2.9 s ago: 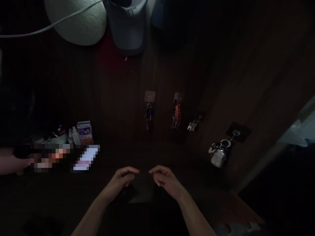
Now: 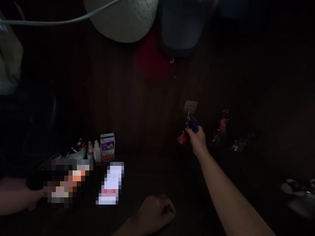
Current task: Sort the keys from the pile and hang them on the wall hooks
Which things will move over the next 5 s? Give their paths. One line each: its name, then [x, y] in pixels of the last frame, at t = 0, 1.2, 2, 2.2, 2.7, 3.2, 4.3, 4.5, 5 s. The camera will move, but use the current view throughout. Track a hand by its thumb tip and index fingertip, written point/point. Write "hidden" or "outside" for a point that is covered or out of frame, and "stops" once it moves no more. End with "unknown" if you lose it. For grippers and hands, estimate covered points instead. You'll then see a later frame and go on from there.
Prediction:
key bunch with blue fobs and red tag: [190, 128] [190, 154] hidden hidden hidden hidden hidden hidden hidden
key bunch with orange strap: [222, 128] [222, 128] [220, 127] [221, 131] [248, 125] [174, 199] stops
small bunch of silver keys: [239, 144] [239, 144] [239, 144] [239, 144] [239, 144] [239, 144] [237, 142] [238, 142] [219, 153]
left hand: [171, 217]/[177, 217] [184, 125]/[192, 117] [222, 123]/[231, 116] [228, 117]/[232, 114] [222, 120]/[229, 118] [196, 141]/[205, 141] [250, 147]/[245, 146] [247, 147]/[244, 148] [224, 158]/[223, 157]
right hand: [185, 127]/[189, 127] [184, 159]/[183, 157] [220, 130]/[225, 127] [222, 131]/[224, 130] [250, 120]/[248, 122] [207, 167]/[202, 163] [256, 146]/[248, 142] [253, 144]/[247, 138] [250, 155]/[246, 147]

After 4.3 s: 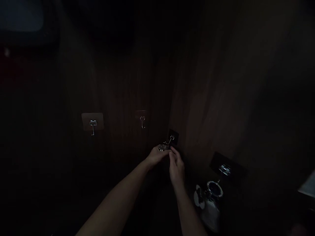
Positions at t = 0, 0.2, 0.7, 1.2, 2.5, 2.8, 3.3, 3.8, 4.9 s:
small bunch of silver keys: [163, 147] [164, 147] [145, 168] hidden hidden hidden hidden hidden hidden
keyring with large white fob: [211, 210] [211, 210] [211, 210] [210, 211] [185, 195] outside outside outside outside
left hand: [170, 151]/[169, 150] [169, 152]/[168, 153] [145, 176]/[145, 173] [122, 225]/[135, 195] [195, 177]/[193, 173] [133, 227]/[136, 207] outside outside outside
right hand: [171, 151]/[169, 146] [170, 148]/[168, 141] [164, 165]/[165, 154] [224, 220]/[235, 203] [225, 200]/[218, 180] [187, 212]/[186, 189] outside outside outside

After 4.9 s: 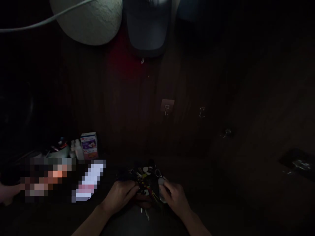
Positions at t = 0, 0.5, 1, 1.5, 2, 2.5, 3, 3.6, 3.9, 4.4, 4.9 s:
dark blue key on a ring: hidden hidden hidden hidden hidden hidden hidden hidden [151, 179] [170, 146] [167, 122]
left hand: [137, 186]/[134, 196] [118, 157]/[126, 176] [112, 156]/[122, 175] [129, 161]/[133, 157] [131, 167]/[136, 161] [130, 169]/[136, 162] [139, 170]/[141, 169] [147, 178]/[150, 177] [144, 176]/[146, 176] [138, 168]/[139, 170] [139, 169]/[140, 172]
right hand: [161, 187]/[162, 194] [185, 159]/[173, 175] [183, 160]/[173, 177] [164, 166]/[163, 163] [163, 168]/[161, 166] [163, 169]/[160, 168] [166, 172]/[162, 168] [150, 180]/[146, 178] [156, 172]/[154, 174] [168, 141]/[170, 138] [166, 116]/[167, 114]

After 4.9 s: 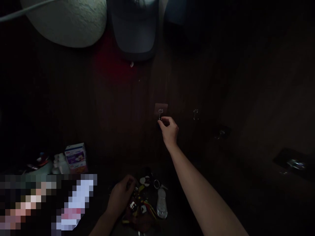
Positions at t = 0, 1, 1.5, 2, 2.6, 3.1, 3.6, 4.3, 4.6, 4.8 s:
keyring with large white fob: [161, 202] [161, 202] [161, 202] [161, 210] [164, 196] [169, 191] stops
left hand: [134, 182]/[136, 184] [132, 180]/[134, 181] [115, 171]/[116, 167] [118, 174]/[122, 169] [137, 184]/[139, 184] [131, 177]/[131, 183] [137, 180]/[143, 177] [140, 182]/[142, 185] [139, 179]/[141, 191] [141, 184]/[142, 179]
right hand: [160, 121]/[161, 119] [159, 150]/[159, 148] [147, 187]/[140, 182] [152, 184]/[148, 185] [164, 173]/[164, 178] [147, 184]/[141, 182] [148, 181]/[141, 177] [150, 179]/[144, 176] [153, 177]/[146, 174] [153, 177]/[146, 174]

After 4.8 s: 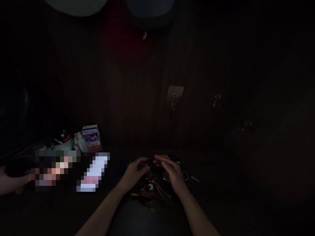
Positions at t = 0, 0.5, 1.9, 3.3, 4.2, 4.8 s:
black key on a ring: [153, 165] [153, 165] [155, 165] [178, 113] [174, 115] [173, 112]
left hand: [149, 166]/[151, 161] [149, 162]/[151, 172] [151, 163]/[149, 177] [144, 161]/[145, 165] stops
right hand: [162, 161]/[155, 157] [160, 161]/[155, 156] [158, 161]/[158, 160] [180, 107]/[180, 106] [177, 114]/[178, 112] [172, 151]/[170, 150]

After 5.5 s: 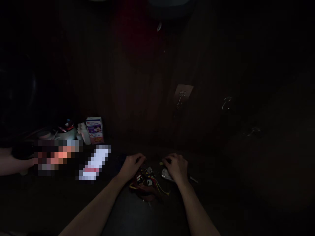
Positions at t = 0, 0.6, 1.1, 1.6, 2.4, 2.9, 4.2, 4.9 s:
left hand: [145, 157]/[147, 161] [147, 158]/[150, 153] [154, 165]/[155, 161] [154, 162]/[152, 165] [151, 156]/[151, 163] [151, 159]/[150, 160] [153, 164]/[154, 160] [152, 161]/[155, 159]
right hand: [165, 158]/[164, 160] [158, 160]/[155, 161] [157, 155]/[157, 158] [157, 156]/[157, 159] [157, 156]/[157, 159] [160, 156]/[158, 156] [159, 156]/[157, 155] [161, 155]/[160, 153]

